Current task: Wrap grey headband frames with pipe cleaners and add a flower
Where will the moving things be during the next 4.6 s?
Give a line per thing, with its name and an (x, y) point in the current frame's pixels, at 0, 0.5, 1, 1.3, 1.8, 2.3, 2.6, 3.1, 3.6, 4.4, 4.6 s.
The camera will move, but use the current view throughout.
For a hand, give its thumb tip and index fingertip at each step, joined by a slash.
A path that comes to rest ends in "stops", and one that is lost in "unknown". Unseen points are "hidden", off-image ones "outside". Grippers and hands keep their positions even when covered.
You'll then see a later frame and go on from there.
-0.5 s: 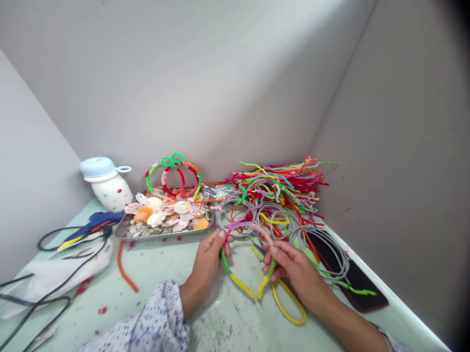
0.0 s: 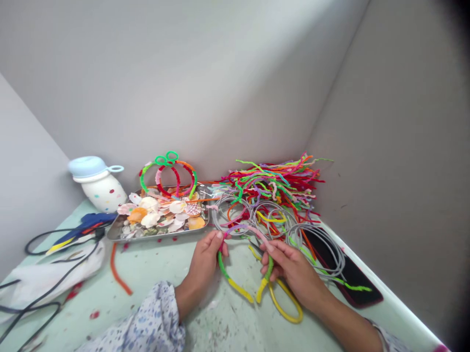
multicolored wrapped headband: (245, 262) (246, 261) (245, 263) (245, 264) (245, 263) (242, 271) (230, 281) (227, 277) stops
left hand: (223, 232)/(227, 252) (226, 232)/(228, 242) (224, 236)/(228, 246) (226, 236)/(227, 245) (223, 235)/(226, 248) (219, 230)/(219, 242) (214, 227)/(217, 237) outside outside outside outside
right hand: (267, 244)/(259, 249) (269, 244)/(260, 249) (268, 245)/(260, 252) (268, 245)/(260, 252) (269, 243)/(260, 251) (261, 251)/(261, 264) (250, 257)/(250, 269) (252, 244)/(249, 243) (248, 245)/(244, 244) (265, 174)/(265, 173) (269, 172)/(269, 174)

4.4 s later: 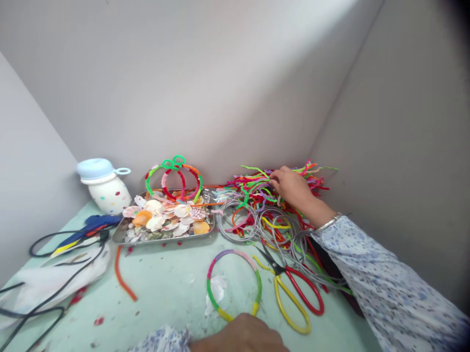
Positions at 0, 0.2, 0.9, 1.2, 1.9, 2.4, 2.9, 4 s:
lime green pipe cleaner: (260, 171) (260, 171) (261, 170) (261, 172) (294, 143) (297, 184) (274, 238) (260, 259)
left hand: outside outside outside outside outside (278, 317)/(281, 313) (256, 269)/(260, 272) (251, 263)/(261, 256)
right hand: (272, 180)/(271, 180) (276, 179)/(275, 180) (274, 177)/(271, 177) (268, 175)/(266, 177) (289, 149)/(289, 152) (295, 191)/(296, 191) (274, 240)/(272, 243) (269, 263)/(263, 260)

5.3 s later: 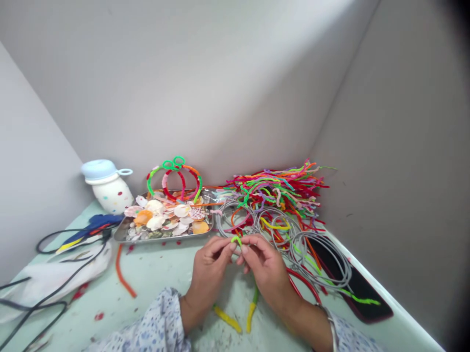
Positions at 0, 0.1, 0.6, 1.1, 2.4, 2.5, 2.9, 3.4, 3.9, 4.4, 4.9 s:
lime green pipe cleaner: (236, 241) (236, 240) (241, 236) (240, 237) (244, 246) (245, 246) (248, 253) (250, 260) (254, 261) (254, 260) (252, 250)
left hand: (235, 245)/(241, 242) (234, 245)/(241, 241) (236, 239)/(242, 235) (242, 243)/(244, 243) (246, 242)/(247, 254) (247, 243)/(248, 254) (253, 249)/(248, 259) (253, 253)/(249, 262) (255, 250)/(254, 260) (257, 256)/(252, 265) (255, 252)/(251, 260)
right hand: (244, 248)/(240, 244) (242, 248)/(239, 245) (246, 241)/(244, 239) (245, 234)/(243, 236) (248, 243)/(240, 235) (249, 241)/(241, 235) (248, 248)/(241, 241) (249, 249)/(244, 243) (253, 246)/(247, 247) (256, 249)/(248, 248) (255, 254)/(246, 245)

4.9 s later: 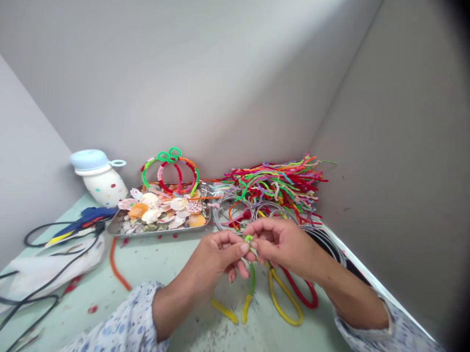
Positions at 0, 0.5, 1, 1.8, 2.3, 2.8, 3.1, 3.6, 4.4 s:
lime green pipe cleaner: (250, 242) (246, 263) (245, 269) (242, 270) (239, 270) (245, 253) (244, 249) (243, 242) (247, 244)
left hand: (253, 244)/(249, 252) (254, 248)/(255, 260) (255, 253)/(253, 265) (251, 253)/(249, 258) (252, 252)/(250, 260) (248, 250)/(246, 260) (242, 253)/(244, 260) (236, 245)/(239, 251) (247, 253)/(245, 263)
right hand: (253, 247)/(244, 238) (254, 245)/(243, 235) (261, 247)/(238, 236) (258, 249)/(243, 247) (255, 247)/(245, 250) (253, 252)/(251, 257) (251, 248)/(252, 258) (246, 235)/(245, 248) (252, 246)/(257, 255)

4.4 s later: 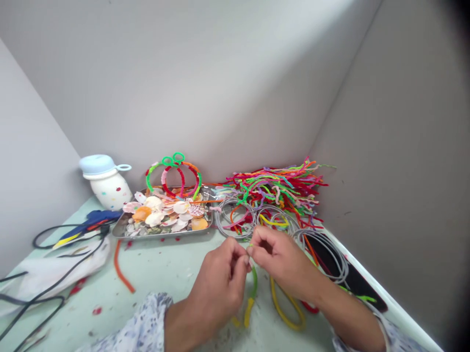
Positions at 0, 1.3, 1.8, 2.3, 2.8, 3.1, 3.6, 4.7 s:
lime green pipe cleaner: (248, 247) (237, 242) (251, 260) (257, 258) (258, 261) (265, 231) (255, 234) (240, 255)
left hand: (248, 256)/(247, 266) (241, 232)/(238, 238) (240, 233)/(237, 243) (241, 234)/(237, 247) (246, 240)/(242, 251) (244, 239)/(241, 251) (238, 241)/(237, 252) (233, 241)/(231, 252)
right hand: (253, 249)/(258, 258) (240, 246)/(240, 249) (243, 249)/(246, 256) (253, 242)/(243, 243) (255, 250)/(243, 252) (248, 244)/(247, 245) (248, 241)/(244, 250) (243, 238)/(239, 241)

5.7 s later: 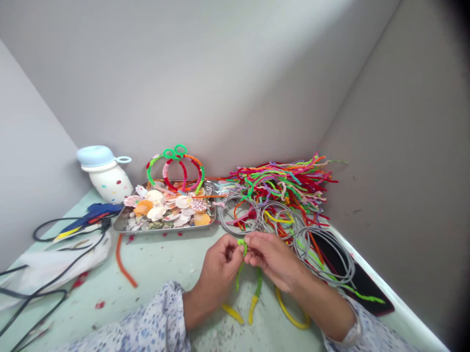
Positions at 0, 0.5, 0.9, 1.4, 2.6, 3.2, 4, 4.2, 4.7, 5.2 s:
lime green pipe cleaner: (242, 251) (242, 244) (240, 238) (241, 240) (242, 239) (243, 243) stops
left hand: (245, 245)/(241, 256) (247, 242)/(245, 247) (243, 239)/(241, 246) (243, 238)/(242, 248) (246, 245)/(244, 254) (240, 249)/(242, 256) (245, 243)/(243, 257) stops
right hand: (244, 240)/(245, 244) (246, 235)/(245, 240) (245, 235)/(241, 231) (247, 239)/(240, 235) (252, 248)/(244, 246) (249, 248)/(249, 255) (257, 251)/(248, 245) (255, 248)/(252, 254) (249, 246)/(254, 254) (249, 241)/(252, 251)

